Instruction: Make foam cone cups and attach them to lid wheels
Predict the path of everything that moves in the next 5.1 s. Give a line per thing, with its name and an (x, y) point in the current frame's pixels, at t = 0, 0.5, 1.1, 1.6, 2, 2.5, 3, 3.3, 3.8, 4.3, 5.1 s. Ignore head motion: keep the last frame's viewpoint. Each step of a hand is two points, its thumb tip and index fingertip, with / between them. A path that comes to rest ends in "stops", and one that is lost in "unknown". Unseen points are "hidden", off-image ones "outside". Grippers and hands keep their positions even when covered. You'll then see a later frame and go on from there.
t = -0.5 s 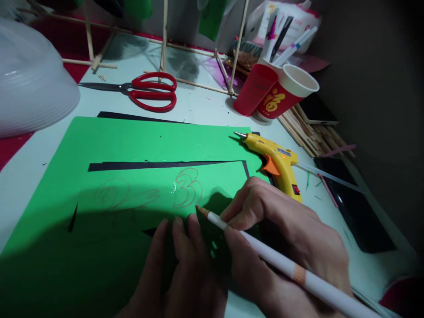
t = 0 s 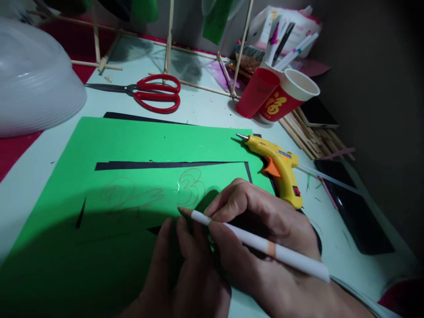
white marker with orange band: (258, 244) (314, 185) (339, 194) (340, 226) (329, 230) (295, 222) (290, 225) (285, 225) (279, 223) (289, 225) (309, 253)
green foam strip with drawings: (168, 198) (168, 198) (161, 204) (160, 200) (146, 208) stops
right hand: (214, 224)/(219, 239) (276, 163)/(284, 175) (292, 175)/(291, 182) (279, 195)/(278, 197) (261, 198)/(269, 208) (237, 202)/(245, 211) (233, 207)/(240, 211) (230, 208)/(236, 211) (231, 205)/(233, 206) (238, 203)/(243, 207) (240, 221)/(256, 237)

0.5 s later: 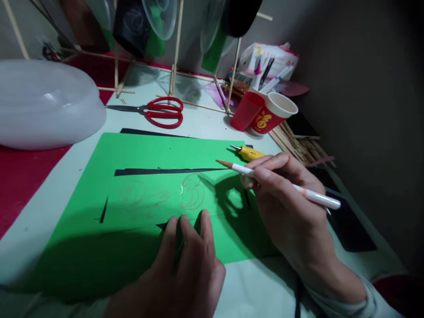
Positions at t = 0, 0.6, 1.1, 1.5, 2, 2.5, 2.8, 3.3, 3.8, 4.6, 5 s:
white marker with orange band: (282, 184) (302, 191) (301, 213) (295, 218) (272, 214) (269, 217) (266, 217) (262, 216) (269, 217) (282, 236) (299, 230)
green foam strip with drawings: (174, 196) (171, 199) (165, 200) (155, 207) stops
left hand: (203, 267)/(200, 250) (223, 272)/(212, 244) (220, 244)/(217, 232) (211, 252)/(210, 246) (216, 247)/(207, 249) (217, 244)/(207, 251) (215, 242)/(207, 251) (215, 242)/(210, 248) (216, 251)/(209, 252) (219, 256)/(212, 245) (222, 258)/(213, 253)
right hand: (256, 169)/(261, 177) (268, 177)/(270, 183) (259, 192)/(259, 194) (247, 196)/(254, 204) (229, 200)/(236, 208) (226, 205)/(232, 208) (225, 206)/(229, 208) (225, 204)/(226, 204) (231, 202)/(235, 205) (232, 216)/(245, 227) (247, 204)/(263, 221)

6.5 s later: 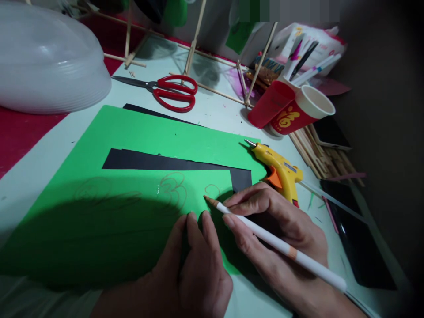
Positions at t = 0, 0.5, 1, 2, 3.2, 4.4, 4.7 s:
white marker with orange band: (278, 244) (269, 225) (287, 234) (313, 254) (322, 262) (316, 260) (292, 253)
left hand: (208, 276)/(207, 250) (213, 262)/(204, 255) (216, 268)/(204, 252) (214, 279)/(206, 254) (214, 283)/(208, 253) (217, 266)/(204, 258) (212, 265)/(204, 256)
right hand: (230, 221)/(235, 226) (229, 209)/(232, 203) (242, 209)/(249, 209) (254, 216)/(265, 230) (255, 218)/(271, 234) (255, 222)/(261, 228) (239, 221)/(238, 222)

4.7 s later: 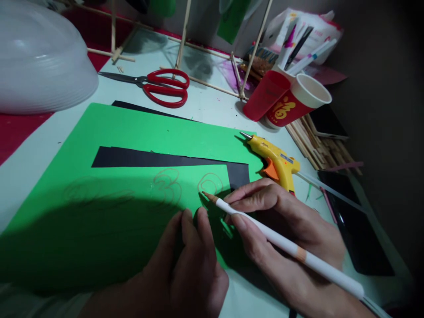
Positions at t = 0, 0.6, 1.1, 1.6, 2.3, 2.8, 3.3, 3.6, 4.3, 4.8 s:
white marker with orange band: (288, 246) (286, 234) (277, 228) (277, 229) (275, 229) (308, 252) (286, 242) (280, 239) (282, 242) (281, 246)
left hand: (209, 261)/(201, 253) (207, 260)/(202, 248) (202, 259)/(204, 245) (203, 258)/(204, 247) (211, 259)/(204, 252) (205, 267)/(202, 247) (204, 266)/(207, 240) (201, 265)/(205, 240) (201, 264)/(206, 240) (203, 266)/(204, 248)
right hand: (233, 215)/(233, 216) (237, 205)/(237, 210) (232, 205)/(233, 208) (233, 204)/(233, 203) (232, 207)/(228, 208) (245, 209)/(251, 232) (235, 210)/(234, 219) (234, 211)/(229, 212) (234, 212)/(233, 218) (229, 215)/(229, 223)

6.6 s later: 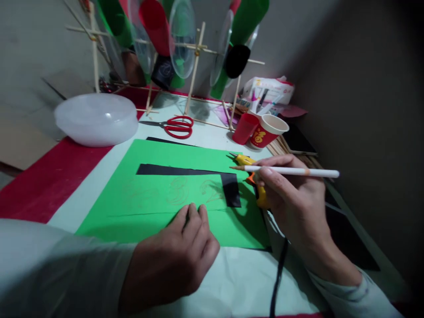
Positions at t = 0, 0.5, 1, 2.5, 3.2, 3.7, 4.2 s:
white marker with orange band: (286, 170) (284, 173) (283, 176) (259, 188) (292, 170) (377, 175) (339, 185)
left hand: (210, 247)/(207, 232) (208, 248)/(209, 233) (209, 253)/(207, 231) (208, 249)/(210, 235) (205, 235)/(206, 237) (222, 190)/(215, 194) (222, 194)/(216, 201)

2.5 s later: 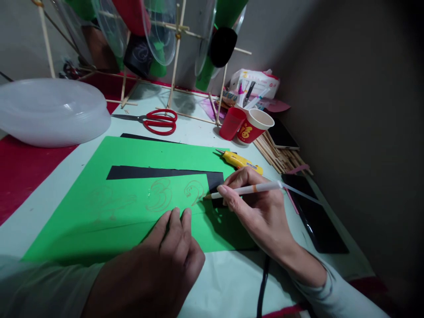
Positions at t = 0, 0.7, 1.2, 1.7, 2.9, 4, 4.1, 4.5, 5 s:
white marker with orange band: (244, 190) (278, 169) hidden (336, 196) (240, 212) (216, 212) (215, 211) (323, 71) (268, 75)
small white marker cap: hidden hidden (185, 198) (190, 205) (184, 221) (170, 210) (175, 209) (296, 98) hidden
left hand: (190, 261)/(194, 241) (187, 245)/(189, 245) (201, 199)/(194, 203) (202, 204)/(196, 211) (201, 220)/(187, 232) (181, 211)/(179, 215) (174, 211)/(180, 195) (130, 148)/(134, 151) (110, 131)/(117, 137)
right hand: (218, 187)/(231, 201) (269, 159)/(267, 171) unknown

